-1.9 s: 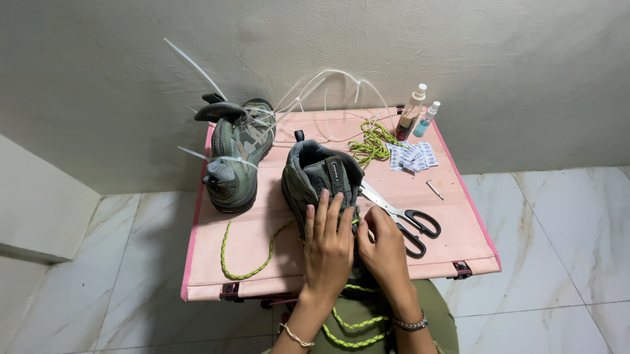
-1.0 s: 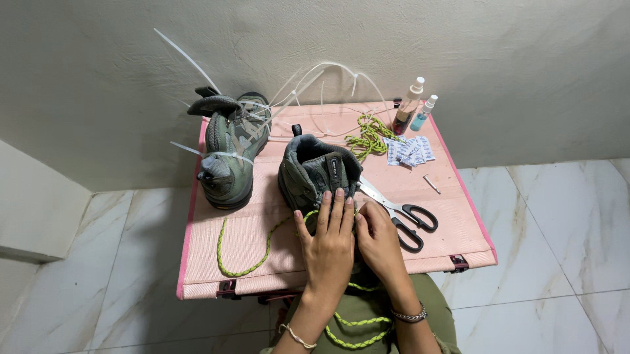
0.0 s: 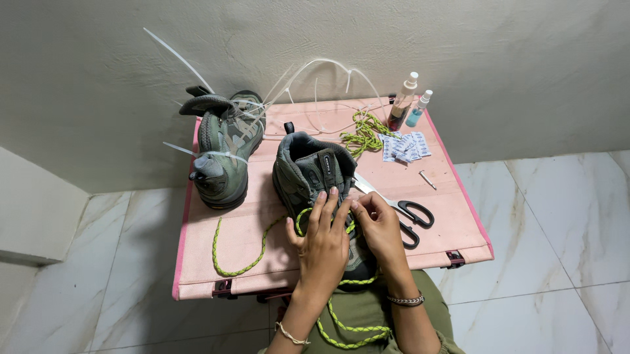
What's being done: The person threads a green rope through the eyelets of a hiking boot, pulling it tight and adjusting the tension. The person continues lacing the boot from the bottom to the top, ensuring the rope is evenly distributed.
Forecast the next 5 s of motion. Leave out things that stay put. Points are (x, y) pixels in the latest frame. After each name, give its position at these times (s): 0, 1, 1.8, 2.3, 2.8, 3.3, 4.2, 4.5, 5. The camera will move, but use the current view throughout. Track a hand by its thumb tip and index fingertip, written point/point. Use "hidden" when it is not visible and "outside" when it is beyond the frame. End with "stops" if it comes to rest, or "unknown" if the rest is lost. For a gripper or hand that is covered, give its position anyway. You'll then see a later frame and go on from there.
left hand: (344, 230)/(350, 199) (340, 226)/(342, 199) (341, 228)/(344, 201) (341, 227)/(343, 200) (341, 227)/(345, 201) (352, 226)/(343, 207) (361, 225)/(346, 212) (361, 225)/(345, 212) (353, 227)/(343, 210)
right hand: (352, 202)/(356, 212) (350, 197)/(350, 202) (355, 193)/(352, 192) (356, 207)/(357, 210) (355, 204)/(356, 195) (352, 194)/(352, 193) (365, 184)/(360, 187) (367, 182)/(366, 182) (352, 192)/(353, 195)

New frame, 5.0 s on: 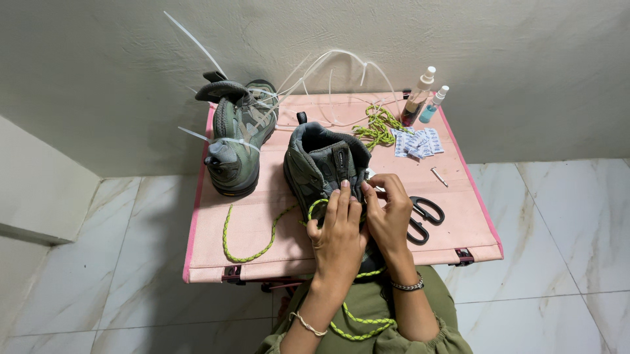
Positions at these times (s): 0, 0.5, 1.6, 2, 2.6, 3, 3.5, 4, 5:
left hand: (364, 217)/(355, 201) (369, 217)/(355, 201) (368, 218)/(355, 201) (368, 218)/(355, 202) (371, 217)/(355, 203) (371, 217)/(355, 204) (370, 192)/(368, 185) (360, 178)/(365, 180) (351, 187)/(364, 175)
right hand: (365, 183)/(366, 185) (379, 178)/(376, 181) (367, 180)/(369, 185) (376, 181)/(370, 183) (386, 175)/(383, 178) (398, 177)/(395, 179) (389, 182)/(390, 184) (382, 190)/(373, 176) (369, 182)/(366, 184)

